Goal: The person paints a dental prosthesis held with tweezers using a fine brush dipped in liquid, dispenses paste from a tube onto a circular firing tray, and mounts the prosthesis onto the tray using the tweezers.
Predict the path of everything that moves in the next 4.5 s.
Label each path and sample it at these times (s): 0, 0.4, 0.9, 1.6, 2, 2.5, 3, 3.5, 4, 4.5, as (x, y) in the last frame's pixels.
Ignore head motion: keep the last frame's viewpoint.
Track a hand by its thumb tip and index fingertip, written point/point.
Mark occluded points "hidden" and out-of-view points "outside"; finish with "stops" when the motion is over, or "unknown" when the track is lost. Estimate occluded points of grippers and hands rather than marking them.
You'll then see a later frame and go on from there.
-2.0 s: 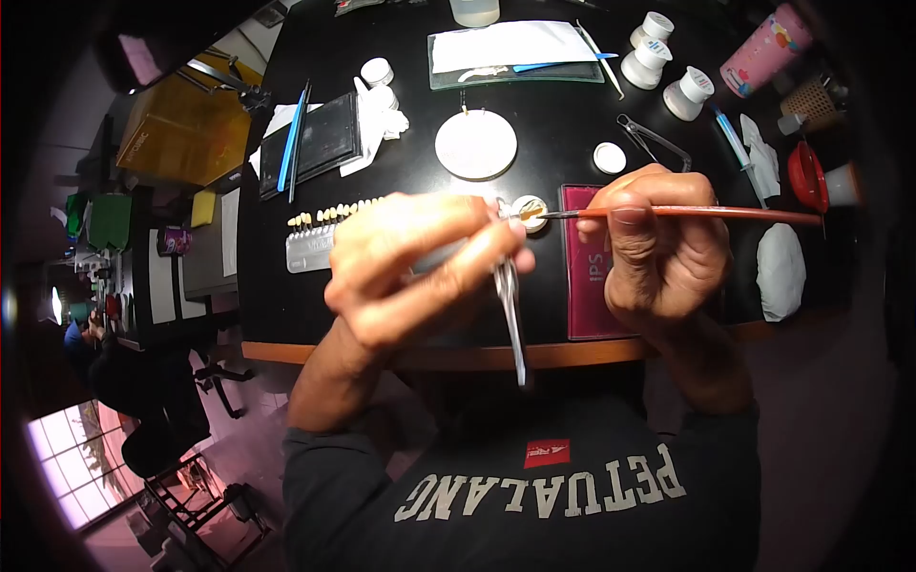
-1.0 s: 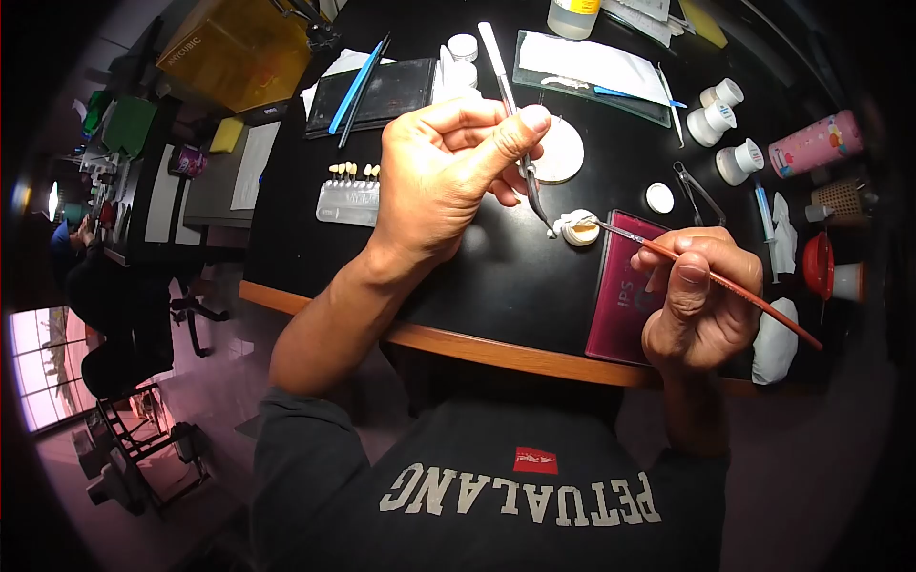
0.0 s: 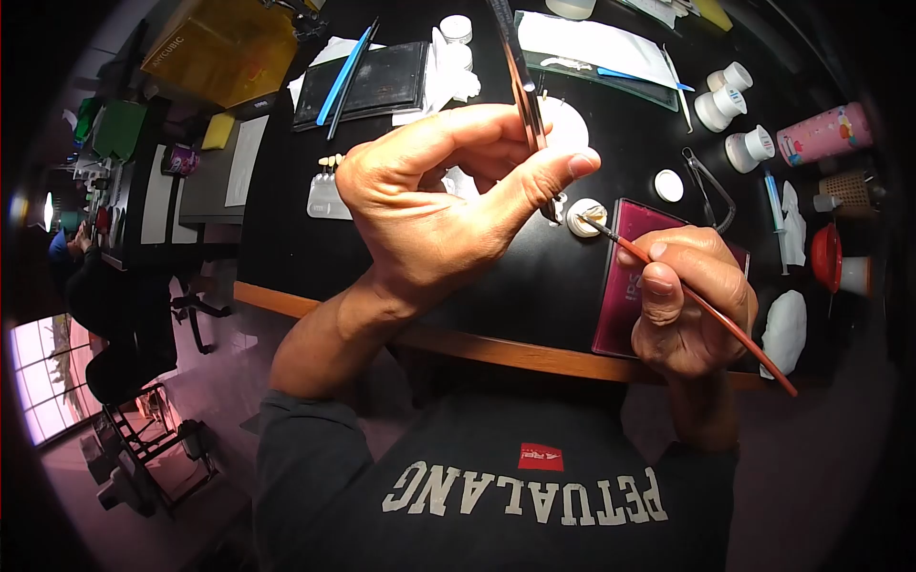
curved metal tweezers: (528, 97) (546, 114) (544, 114) (543, 115) (540, 114) (538, 113) (494, 96) stops
fine brush with red handle: (687, 292) (675, 301) (662, 318) (656, 320) (656, 320) (668, 314) (726, 315) (697, 315) stops
small white dental bridge: (558, 212) (566, 220) (569, 220) (569, 219) (569, 219) (568, 220) (591, 200) (588, 192) stops
left hand: (565, 168)/(542, 122) (575, 184)/(556, 133) (572, 185)/(559, 139) (571, 185)/(559, 138) (573, 186)/(558, 136) (566, 181)/(553, 136) (516, 100)/(516, 91) stops
right hand: (631, 274)/(660, 248) (609, 278)/(639, 252) (603, 289)/(630, 253) (596, 287)/(623, 253) (599, 291)/(626, 256) (613, 288)/(636, 253) (679, 289)/(705, 274) (635, 290)/(677, 273) (649, 294)/(688, 270) (644, 288)/(677, 270)

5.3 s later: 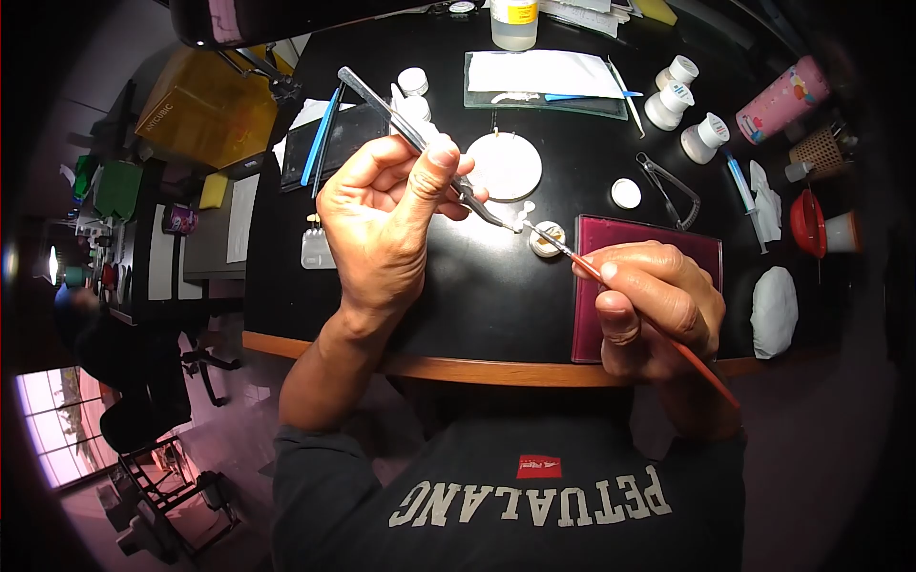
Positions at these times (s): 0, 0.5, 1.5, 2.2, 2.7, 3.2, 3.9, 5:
curved metal tweezers: (425, 149) (423, 148) (424, 147) (428, 149) (435, 153) (451, 150) (455, 154) (439, 151)
fine brush with red handle: (634, 309) (633, 308) (630, 309) (642, 307) (634, 299) (688, 259) (675, 293) (609, 293)
small white dental bridge: (522, 216) (522, 215) (522, 216) (511, 187) (504, 191) (503, 232) (524, 238) (503, 197)
left hand: (439, 150)/(444, 142) (438, 150)/(446, 140) (440, 150)/(443, 141) (407, 136)/(426, 133) (417, 138)/(441, 134) (428, 143)/(456, 133) (438, 150)/(465, 130) (399, 139)/(426, 132)
right hand: (580, 297)/(606, 279) (577, 295)/(602, 271) (579, 293)/(602, 275) (603, 311)/(633, 287) (591, 301)/(623, 276) (680, 267)/(672, 237) (656, 288)/(647, 269) (576, 274)/(594, 260)

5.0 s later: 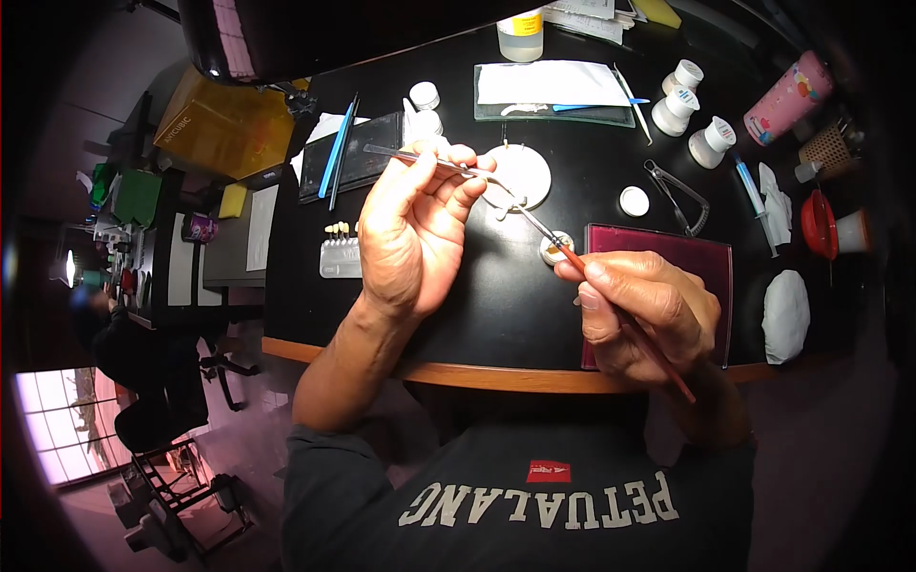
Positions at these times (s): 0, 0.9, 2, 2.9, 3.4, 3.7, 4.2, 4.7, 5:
curved metal tweezers: (447, 166) (437, 167) (412, 177) (416, 171) (417, 166) stops
left hand: (408, 156)/(433, 149) (406, 160)/(422, 153) (397, 181)/(399, 155) (399, 169)/(407, 150) (403, 165)/(419, 141) (403, 165)/(418, 137) (409, 157)/(421, 136) stops
right hand: (578, 282)/(592, 269) (580, 289)/(592, 274) (579, 293)/(587, 279) (589, 287)/(594, 276) (589, 283)/(591, 271) (583, 283)/(589, 269) (589, 279)/(593, 264) (578, 292)/(574, 279) (583, 294)/(579, 279)

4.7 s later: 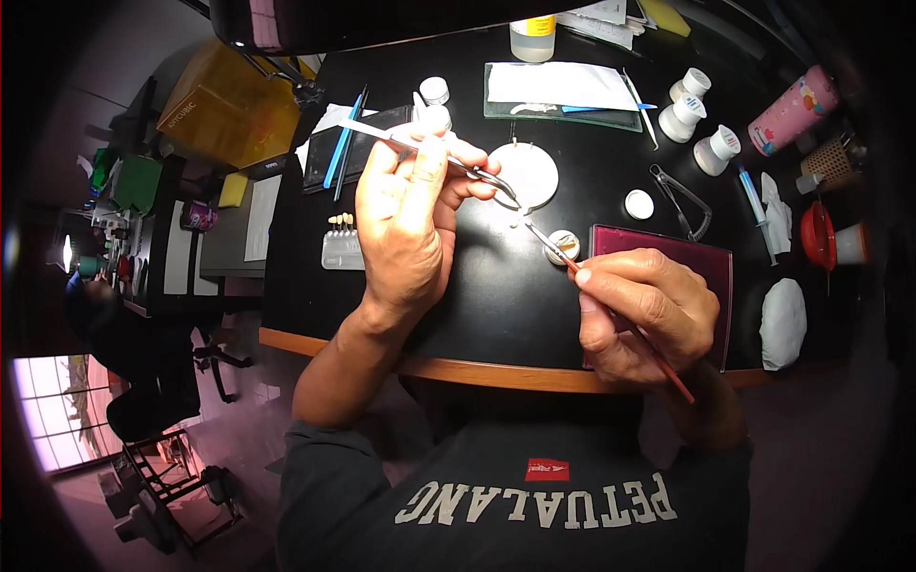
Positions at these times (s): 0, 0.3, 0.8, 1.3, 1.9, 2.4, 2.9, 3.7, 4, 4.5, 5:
curved metal tweezers: (435, 156) (436, 156) (450, 159) (451, 157) (421, 150) (461, 165) hidden hidden hidden (438, 155) (438, 153)
fine brush with red handle: (611, 306) (613, 311) (622, 307) (612, 310) (664, 249) (661, 297) (619, 324) (606, 323) (604, 323) (672, 267) (632, 264)
small white dental bridge: (520, 216) (520, 216) (504, 202) (507, 204) (501, 195) (485, 181) hidden hidden hidden (503, 194) (506, 224)
left hand: (427, 147)/(442, 128) (428, 146)/(441, 127) (424, 144)/(449, 140) (426, 145)/(447, 145) (403, 137)/(424, 126) (402, 145)/(402, 125) (420, 158)/(425, 132) (430, 165)/(441, 139) (428, 198)/(444, 165) (425, 145)/(446, 135) (429, 139)/(455, 123)
right hand: (588, 289)/(586, 276) (593, 291)/(592, 275) (594, 295)/(604, 283) (587, 291)/(593, 279) (625, 236)/(626, 250) (640, 280)/(644, 270) (593, 307)/(601, 303) (585, 307)/(592, 302) (586, 305)/(593, 304) (641, 257)/(651, 247) (611, 257)/(621, 244)

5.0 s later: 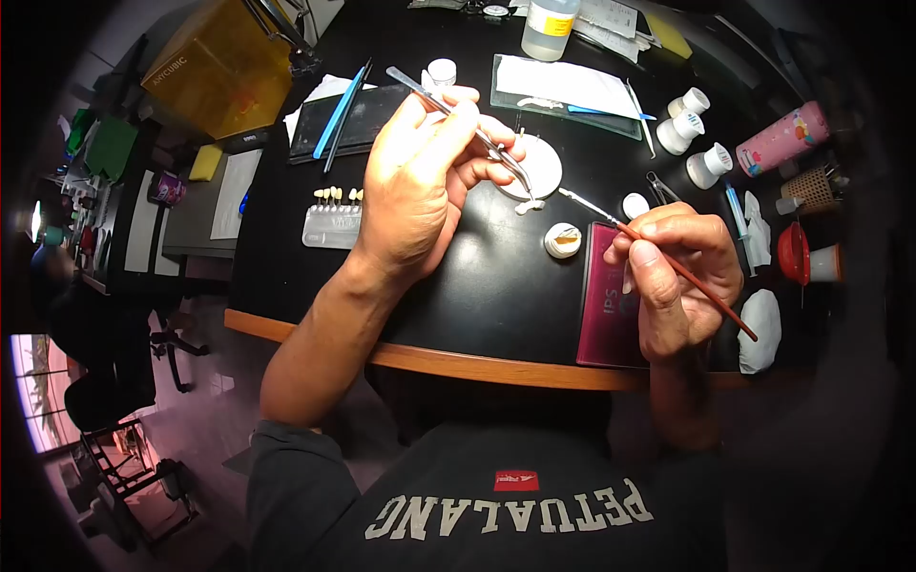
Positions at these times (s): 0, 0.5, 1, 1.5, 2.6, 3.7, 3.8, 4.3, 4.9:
fine brush with red handle: (660, 255) (630, 284) (632, 284) (633, 285) (635, 286) (629, 293) (629, 295) (609, 297) (617, 299)
small white dental bridge: (530, 206) (529, 217) (529, 217) (527, 219) (528, 224) (486, 199) (488, 202) (495, 209) (495, 210)
left hand: (463, 106)/(487, 96) (471, 111)/(491, 93) (468, 110)/(486, 96) (473, 113)/(491, 88) (478, 114)/(499, 86) (437, 98)/(475, 89) (442, 101)/(477, 91) (458, 103)/(488, 97) (458, 104)/(486, 95)
right hand: (639, 247)/(652, 234) (603, 272)/(623, 267) (598, 268)/(618, 266) (600, 273)/(619, 266) (598, 271)/(618, 265) (605, 280)/(623, 265) (610, 279)/(622, 266) (584, 278)/(601, 267) (590, 284)/(606, 272)

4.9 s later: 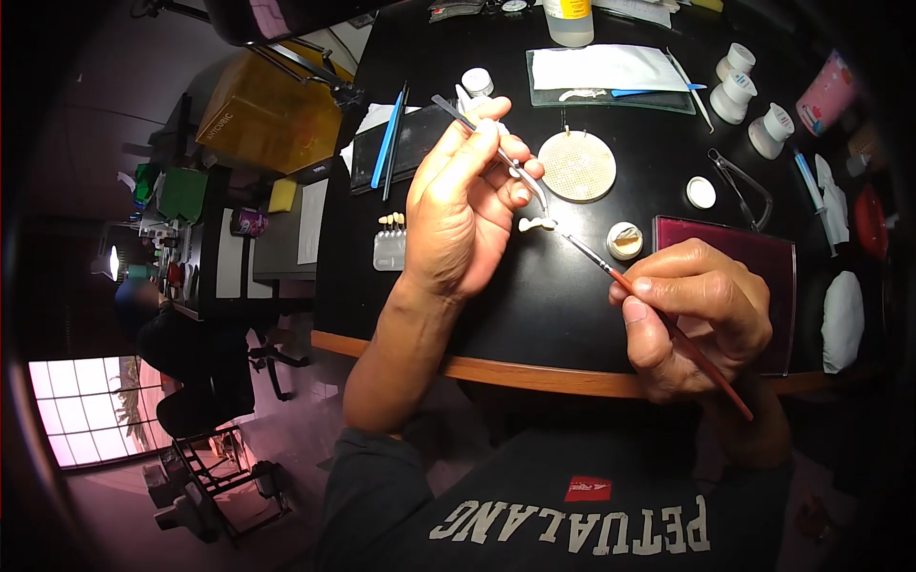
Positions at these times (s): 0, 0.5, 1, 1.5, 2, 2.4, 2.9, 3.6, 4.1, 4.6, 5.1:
curved metal tweezers: (497, 147) (498, 148) (498, 148) (497, 149) (498, 152) (486, 140) (491, 136) (505, 151) (493, 140) (567, 190) (586, 220)
fine brush with red handle: (658, 315) (664, 312) (667, 314) (660, 316) (665, 327) (678, 280) (671, 273) (666, 274) (693, 251) (689, 276) (718, 297)
small white dental bridge: (537, 223) (548, 238) (547, 238) (547, 238) (533, 238) (548, 241) (547, 243) (541, 250) (545, 231) (579, 283) (604, 263)
left hand: (474, 124)/(504, 105) (484, 125)/(500, 90) (484, 126)/(503, 92) (480, 126)/(503, 93) (468, 125)/(505, 98) (502, 136)/(483, 75) (513, 139)/(495, 77) (523, 152)/(495, 78) (484, 125)/(494, 84) (554, 159)/(588, 148) (583, 202)/(606, 208)
right hand: (631, 298)/(642, 287) (651, 293)/(648, 288) (653, 293)/(651, 287) (650, 297)/(646, 289) (641, 308)/(655, 297) (646, 268)/(654, 246) (651, 274)/(640, 261) (650, 272)/(636, 258) (688, 256)/(676, 212) (619, 271)/(632, 277) (621, 309)/(655, 289)

